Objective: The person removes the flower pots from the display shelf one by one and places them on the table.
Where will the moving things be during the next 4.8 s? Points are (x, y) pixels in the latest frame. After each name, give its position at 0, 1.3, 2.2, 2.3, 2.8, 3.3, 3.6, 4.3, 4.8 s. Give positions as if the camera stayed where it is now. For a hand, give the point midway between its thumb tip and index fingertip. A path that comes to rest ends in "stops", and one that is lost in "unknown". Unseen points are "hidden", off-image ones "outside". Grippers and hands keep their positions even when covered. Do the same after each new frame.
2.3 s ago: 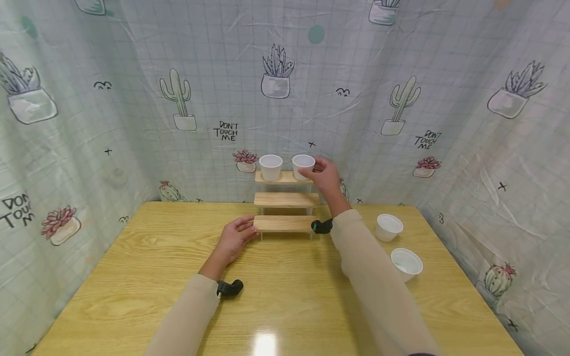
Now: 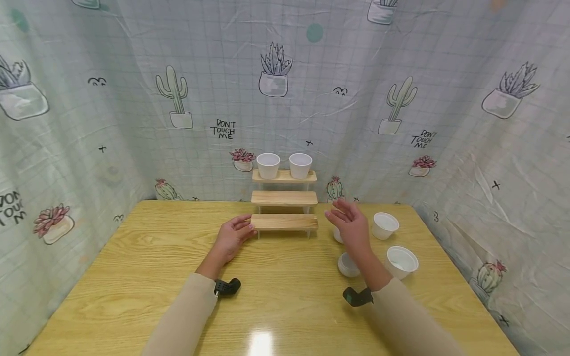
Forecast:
right hand: (330, 206) (348, 252) (346, 261) (346, 261) (346, 262) (347, 262) (347, 262) (343, 259) (338, 255)

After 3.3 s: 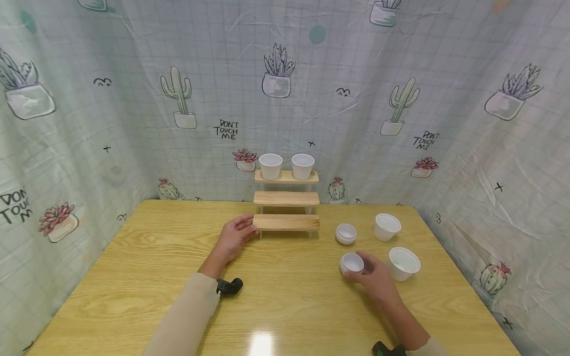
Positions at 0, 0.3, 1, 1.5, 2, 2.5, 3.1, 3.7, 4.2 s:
small round white flower pot: (352, 264) (352, 264) (348, 262) (343, 258) (339, 255) (333, 251) (327, 247) (321, 242) (315, 238)
right hand: (349, 263) (349, 262) (345, 260) (340, 256) (335, 253) (330, 248) (324, 244) (318, 241) (312, 237)

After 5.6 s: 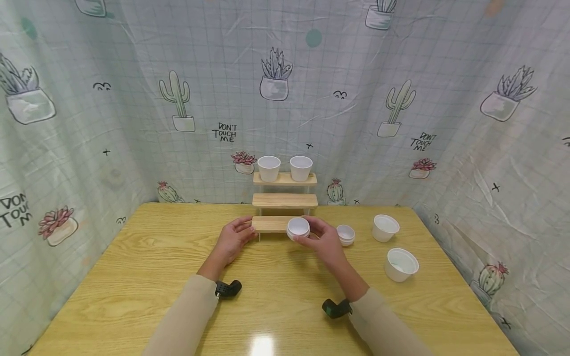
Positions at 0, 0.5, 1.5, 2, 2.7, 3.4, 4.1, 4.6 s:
small round white flower pot: (298, 228) (293, 225) (285, 217) (282, 212) (275, 206) (272, 197) (271, 195) (269, 193)
right hand: (296, 227) (291, 224) (283, 216) (280, 210) (273, 204) (270, 195) (267, 193) (267, 192)

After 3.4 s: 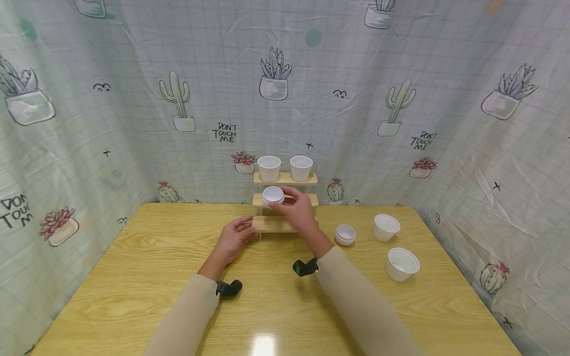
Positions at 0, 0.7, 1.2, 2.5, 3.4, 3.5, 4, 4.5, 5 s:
right hand: (270, 195) (267, 193) (267, 192) (266, 192) (267, 192) (268, 192) (273, 194) (279, 196) (287, 200)

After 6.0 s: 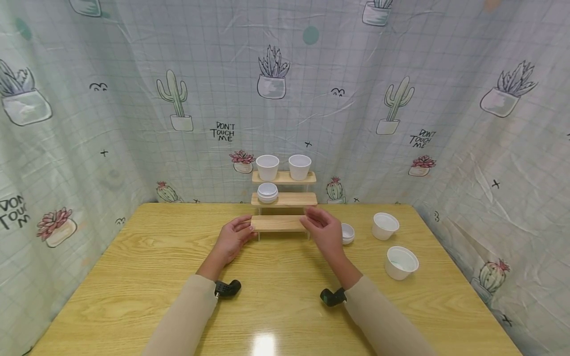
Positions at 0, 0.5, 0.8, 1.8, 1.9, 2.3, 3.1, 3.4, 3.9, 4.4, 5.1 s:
right hand: (302, 215) (312, 221) (318, 223) (338, 224) (340, 224) (344, 224) (343, 228) stops

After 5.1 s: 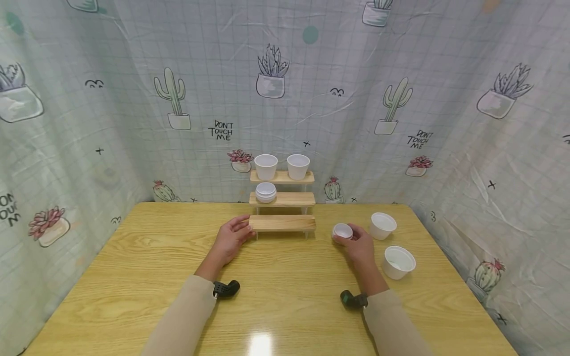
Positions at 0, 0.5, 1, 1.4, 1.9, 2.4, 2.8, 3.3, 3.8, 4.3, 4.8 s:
small round white flower pot: (342, 233) (342, 233) (341, 234) (342, 235) (338, 235) (334, 232) (330, 230) (326, 228) (321, 224) (317, 220) (313, 215)
right hand: (340, 232) (340, 233) (340, 232) (340, 233) (336, 234) (332, 230) (328, 227) (324, 226) (318, 223) (314, 219) (310, 214)

